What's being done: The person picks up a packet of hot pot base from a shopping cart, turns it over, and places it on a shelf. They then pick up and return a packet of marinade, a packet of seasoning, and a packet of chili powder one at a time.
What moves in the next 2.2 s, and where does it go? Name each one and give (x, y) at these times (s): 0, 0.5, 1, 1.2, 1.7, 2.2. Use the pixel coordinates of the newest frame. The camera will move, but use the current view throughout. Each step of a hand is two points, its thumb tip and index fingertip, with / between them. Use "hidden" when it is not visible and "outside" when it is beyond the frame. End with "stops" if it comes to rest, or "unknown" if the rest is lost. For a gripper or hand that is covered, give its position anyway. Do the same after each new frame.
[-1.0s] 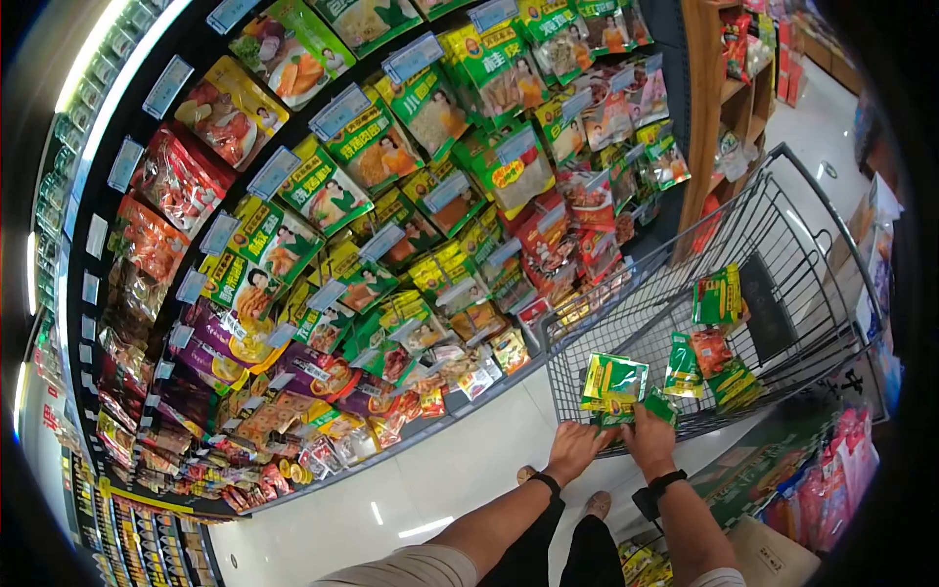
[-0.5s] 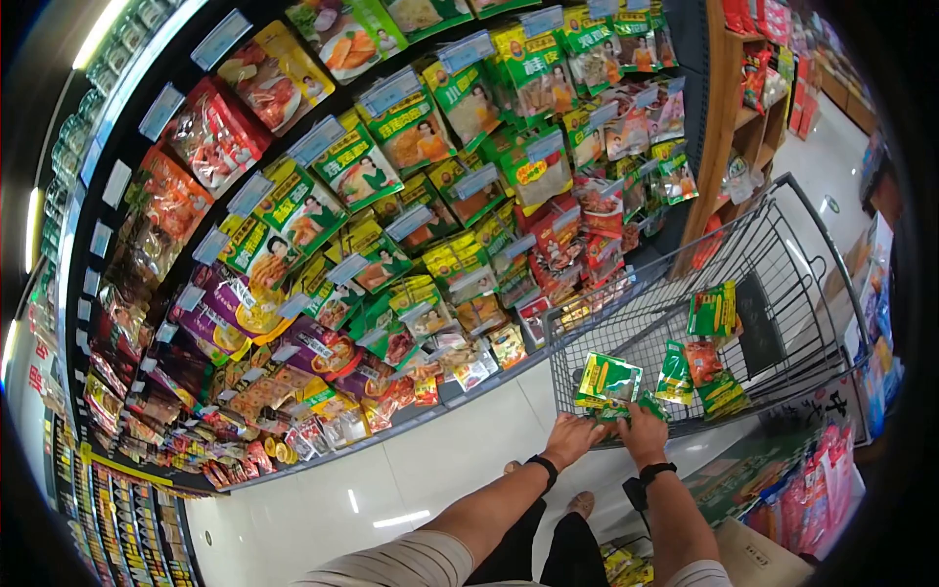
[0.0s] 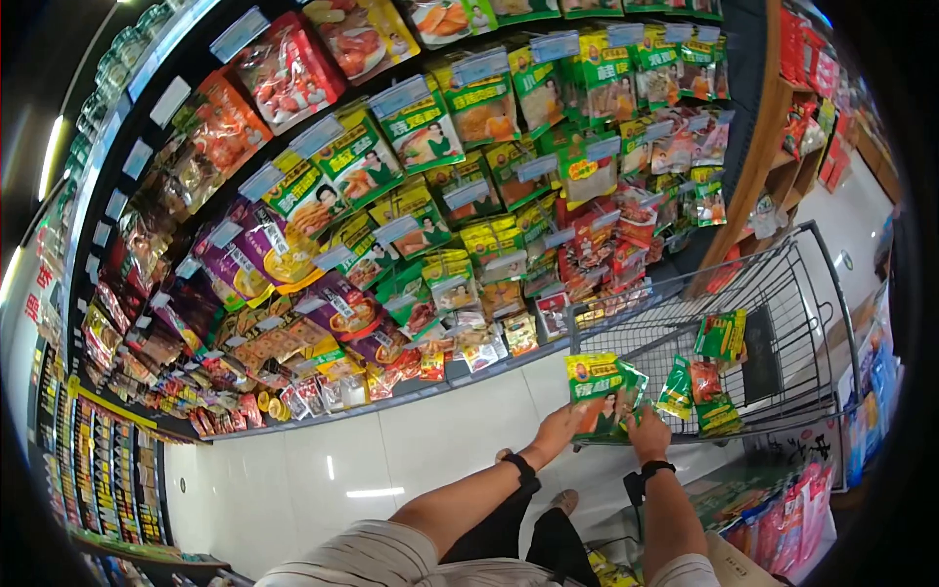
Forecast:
green and yellow chili powder packet: (597, 398) (524, 417) (474, 435) (466, 435) (463, 431) (505, 421)
left hand: (583, 406)/(585, 407) (508, 434)/(518, 431) (443, 420)/(459, 404) (426, 417)/(448, 404) (396, 394)/(418, 371) (441, 415)/(458, 372)
right hand: (630, 419)/(645, 412) (588, 397)/(574, 410) (504, 425)/(506, 430) (510, 425)/(500, 427) (520, 450)/(505, 428) (565, 437)/(545, 428)

